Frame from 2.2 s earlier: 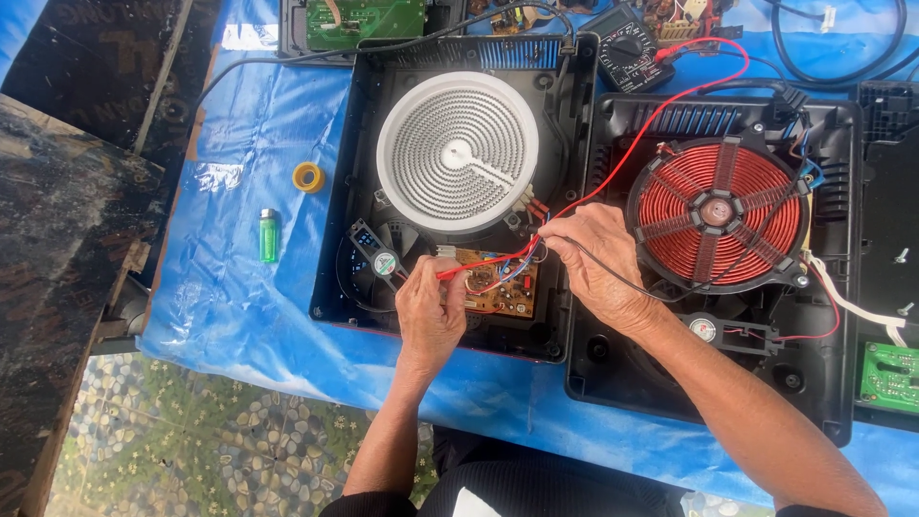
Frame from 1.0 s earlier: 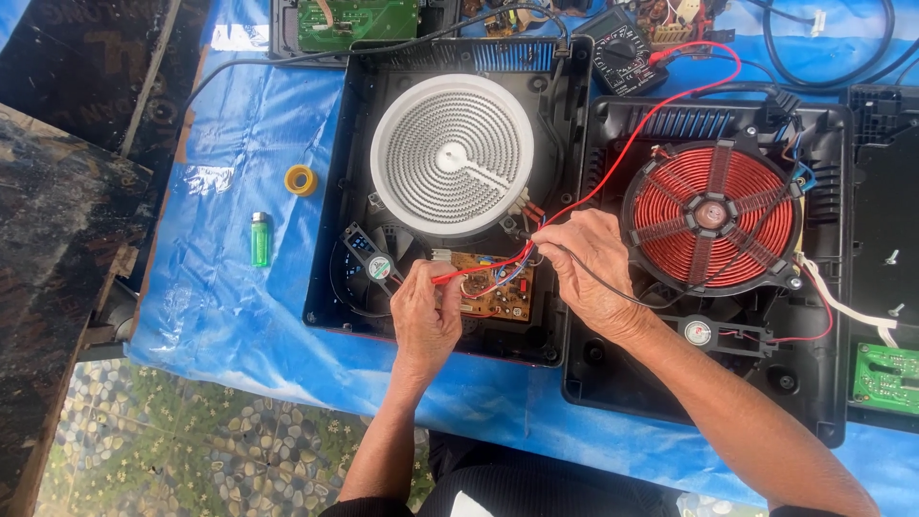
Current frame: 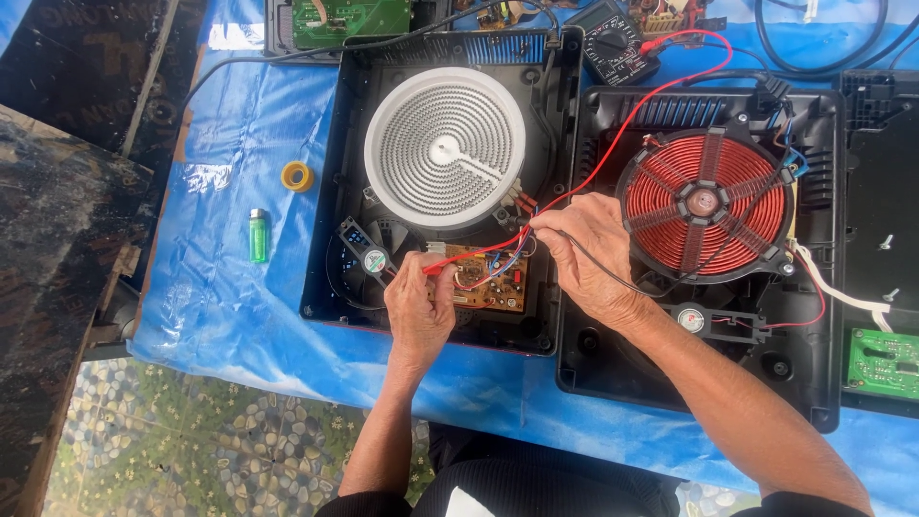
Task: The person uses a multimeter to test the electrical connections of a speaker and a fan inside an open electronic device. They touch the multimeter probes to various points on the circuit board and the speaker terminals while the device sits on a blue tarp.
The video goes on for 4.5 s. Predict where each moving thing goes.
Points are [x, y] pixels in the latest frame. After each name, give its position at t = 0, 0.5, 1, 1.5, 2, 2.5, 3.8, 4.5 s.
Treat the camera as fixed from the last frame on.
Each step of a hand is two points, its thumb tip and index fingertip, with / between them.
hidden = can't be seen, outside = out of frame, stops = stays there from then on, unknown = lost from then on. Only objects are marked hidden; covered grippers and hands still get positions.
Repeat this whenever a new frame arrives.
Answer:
red multimeter probe with lead: [431, 269] [433, 270] [433, 268] [435, 270] [438, 274] [414, 276] stops
black multimeter probe with lead: [541, 227] [542, 229] [542, 228] [535, 233] [543, 238] [539, 245] stops
right hand: [538, 228]/[532, 223] [535, 229]/[532, 224] [536, 231]/[530, 226] [529, 237]/[525, 230] [538, 236]/[534, 236] [539, 244]/[534, 245] [531, 250]/[532, 250] [532, 250]/[531, 248]

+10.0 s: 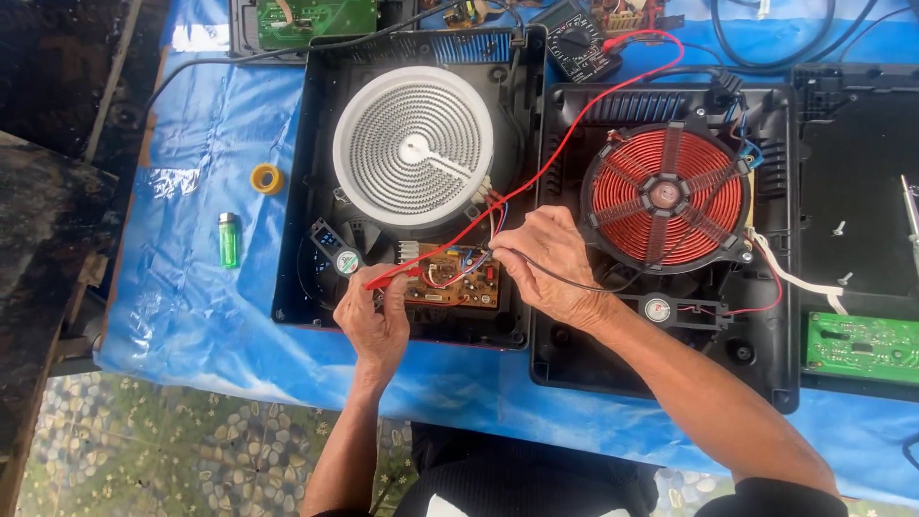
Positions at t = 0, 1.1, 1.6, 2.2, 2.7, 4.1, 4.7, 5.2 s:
red multimeter probe with lead: [378, 283] [420, 284] [424, 284] [402, 283] [410, 282] [419, 282] [419, 281] [404, 288]
black multimeter probe with lead: [498, 248] [505, 264] [500, 263] [504, 260] [489, 282] [485, 276] [498, 261] [535, 222]
left hand: [400, 275]/[396, 273] [440, 280]/[438, 277] [443, 282]/[440, 276] [423, 280]/[422, 275] [431, 275]/[426, 279] [440, 277]/[432, 279] [441, 277]/[431, 279] [430, 278]/[425, 277]
right hand: [493, 250]/[493, 248] [501, 263]/[497, 264] [492, 264]/[498, 266] [502, 262]/[503, 267] [482, 289]/[480, 288] [476, 285]/[478, 282] [489, 265]/[498, 272] [535, 223]/[526, 221]

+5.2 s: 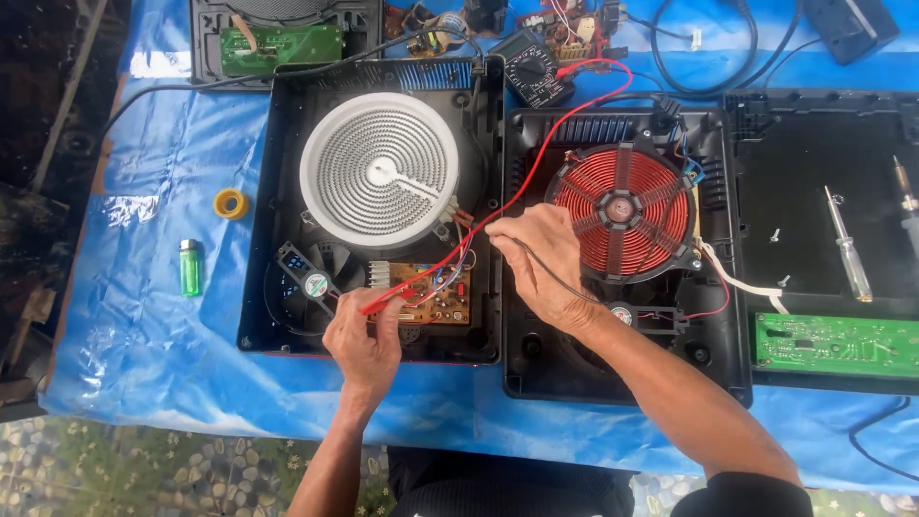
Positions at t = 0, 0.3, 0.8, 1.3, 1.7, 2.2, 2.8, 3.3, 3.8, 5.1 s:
red multimeter probe with lead: [373, 306] [395, 259] [456, 201] [442, 206] [442, 203] [434, 205] [426, 195] [417, 199] [408, 193] [418, 200]
left hand: [399, 295]/[395, 295] [419, 248]/[416, 244] [473, 206]/[462, 202] [459, 206]/[455, 206] [460, 206]/[452, 206] [453, 200]/[445, 207] [449, 190]/[432, 201] [443, 193]/[431, 199] [433, 189]/[422, 191] [440, 199]/[432, 203]
right hand: [498, 236]/[490, 235] [484, 238]/[482, 226] [485, 237]/[481, 222] [485, 234]/[480, 222] [483, 235]/[481, 226] [484, 235]/[481, 227] [494, 240]/[484, 230] [486, 236]/[482, 227] [476, 241]/[471, 227] [491, 232]/[486, 225]

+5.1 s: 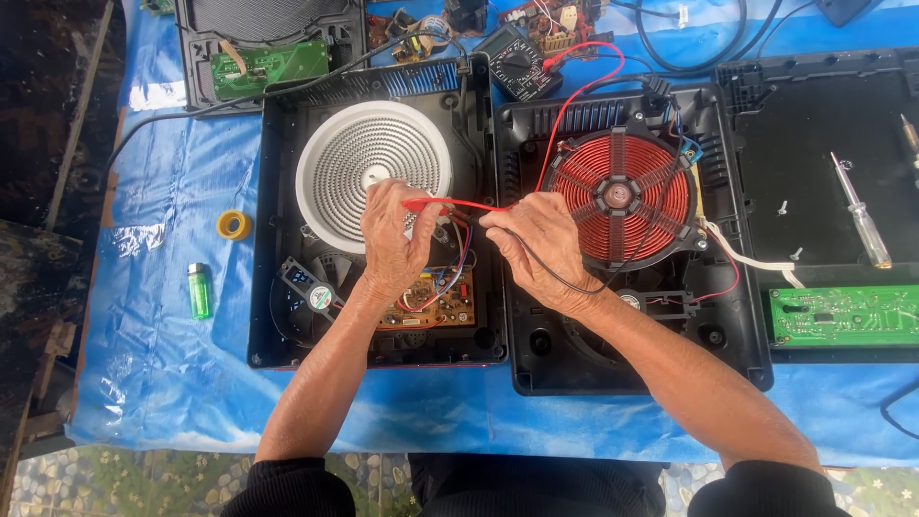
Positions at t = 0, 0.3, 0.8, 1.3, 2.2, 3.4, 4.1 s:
red multimeter probe with lead: [414, 204] [421, 205] [428, 203] [440, 209] [418, 210] [423, 210] [426, 211]
left hand: [436, 202]/[428, 206] [445, 203]/[437, 207] [451, 205]/[446, 205] [460, 213]/[452, 211] [438, 203]/[434, 207] [443, 205]/[437, 212] [447, 207]/[439, 214]
right hand: [488, 231]/[482, 224] [484, 233]/[479, 226] [482, 232]/[478, 224] [485, 232]/[480, 226] [481, 236]/[476, 228] [481, 225]/[480, 225] [469, 238]/[480, 235]

